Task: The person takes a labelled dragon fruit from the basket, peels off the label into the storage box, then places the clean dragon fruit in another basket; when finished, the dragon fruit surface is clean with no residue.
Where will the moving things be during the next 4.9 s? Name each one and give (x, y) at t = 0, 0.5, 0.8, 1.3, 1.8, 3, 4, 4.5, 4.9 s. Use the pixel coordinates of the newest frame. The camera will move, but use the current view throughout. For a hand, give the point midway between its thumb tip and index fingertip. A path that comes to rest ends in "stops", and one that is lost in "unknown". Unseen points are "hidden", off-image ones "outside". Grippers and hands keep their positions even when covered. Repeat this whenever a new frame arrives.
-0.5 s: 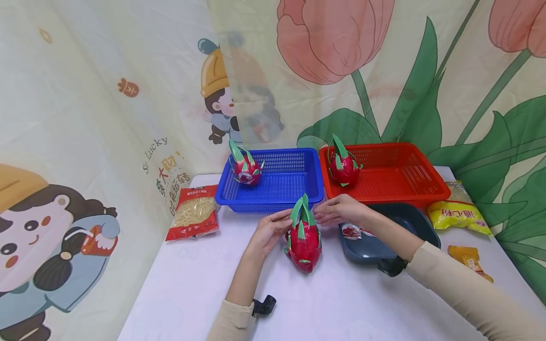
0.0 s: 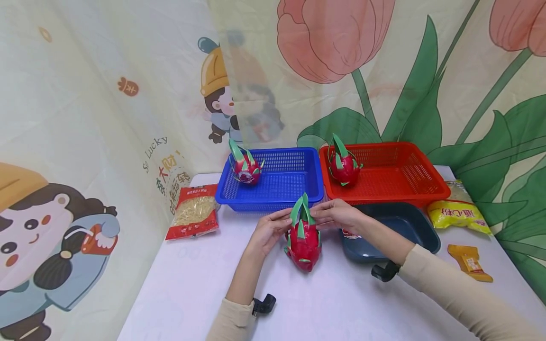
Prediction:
red dragon fruit with green leaves: (304, 242) (301, 241) (308, 235) (324, 217) (345, 187) (376, 166) (380, 163) (376, 169) (374, 169)
left hand: (290, 215) (286, 213) (285, 210) (291, 208) (298, 209) (323, 207) (330, 200) stops
right hand: (310, 214) (306, 214) (313, 209) (333, 187) (359, 160) (386, 140) (386, 143) (380, 145) (379, 141)

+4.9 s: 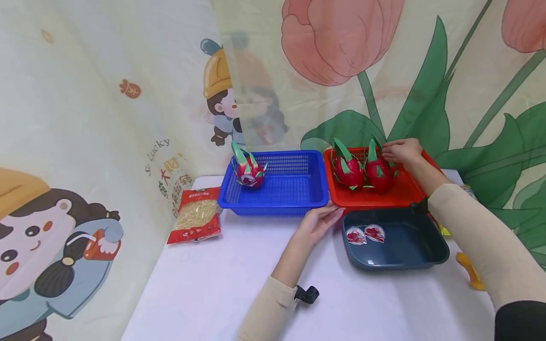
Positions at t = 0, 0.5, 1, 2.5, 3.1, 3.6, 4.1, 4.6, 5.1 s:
red dragon fruit with green leaves: (249, 171) (249, 171) (249, 171) (249, 171) (245, 171) (245, 171) (255, 171) (258, 172) (262, 175)
round red and white label: (248, 180) (248, 180) (248, 180) (248, 180) (248, 180) (247, 180) (255, 184) (258, 184) (261, 189)
left hand: (334, 204) (325, 210) (299, 216) (249, 213) stops
right hand: (385, 144) (366, 144) (328, 150) (254, 158) (247, 152) (242, 154) (253, 155) (258, 153) (264, 151)

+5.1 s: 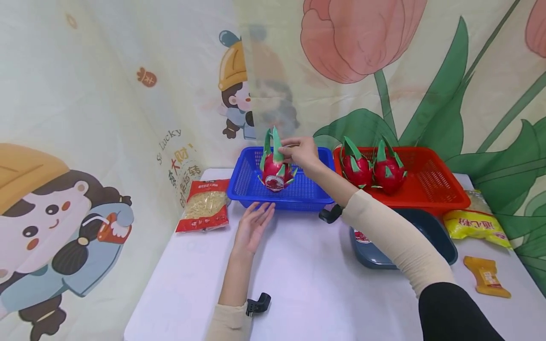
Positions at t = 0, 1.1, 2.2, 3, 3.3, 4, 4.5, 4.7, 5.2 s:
red dragon fruit with green leaves: (275, 170) (303, 199) (316, 237) (321, 239) (317, 240) (311, 239) (315, 241) (315, 245) (316, 247)
round red and white label: (274, 183) (304, 215) (316, 253) (325, 251) (316, 253) (309, 254) (322, 253) stops
left hand: (257, 205) (258, 205) (258, 205) (277, 209) (290, 216) (299, 224) (300, 226) stops
right hand: (277, 146) (310, 171) (323, 210) (327, 207) (323, 209) (326, 228) (325, 240) (324, 243) (325, 247)

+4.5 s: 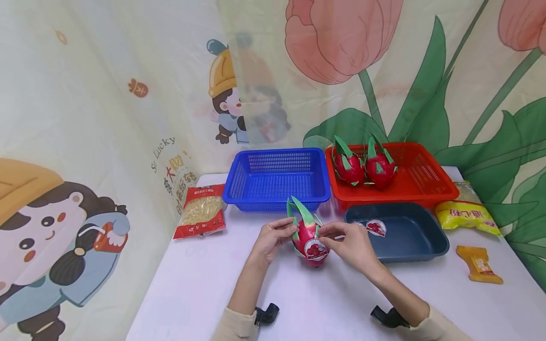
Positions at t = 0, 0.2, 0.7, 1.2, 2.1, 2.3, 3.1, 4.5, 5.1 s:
round red and white label: (316, 250) (316, 251) (317, 253) (318, 254) (319, 254) (321, 254) (330, 242) (381, 245) (380, 249)
right hand: (318, 238) (318, 240) (318, 244) (319, 246) (320, 243) (321, 242) (331, 230) (379, 230) (381, 238)

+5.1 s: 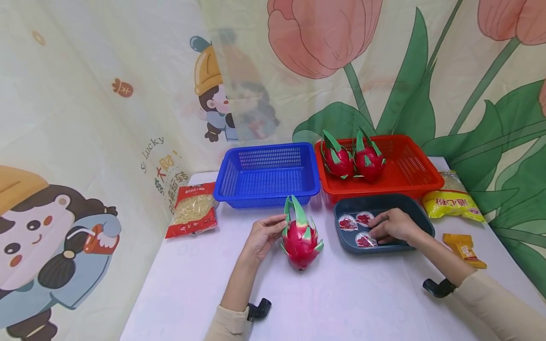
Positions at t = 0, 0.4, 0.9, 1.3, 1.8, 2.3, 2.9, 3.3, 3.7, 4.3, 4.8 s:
red dragon fruit with green leaves: (300, 241) (301, 241) (301, 241) (300, 241) (301, 241) (301, 241) (301, 242) (301, 242) (306, 236) (325, 210) (346, 184)
left hand: (286, 220) (285, 221) (285, 221) (286, 221) (286, 221) (286, 221) (288, 222) (289, 223) (289, 216) (293, 203) (310, 200)
right hand: (370, 230) (370, 232) (372, 230) (363, 224) (326, 210) (308, 210) (303, 209) (304, 212) (311, 206) (336, 179) (364, 154)

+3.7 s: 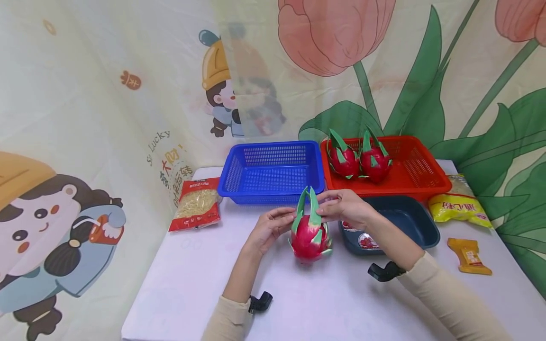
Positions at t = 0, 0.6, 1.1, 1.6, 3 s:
red dragon fruit with green leaves: (309, 235) (329, 209) (351, 184) (372, 167) (404, 170)
left hand: (292, 215) (297, 201) (314, 199) (328, 194) (331, 190)
right hand: (315, 205) (341, 179) (370, 154) (396, 139) (428, 150)

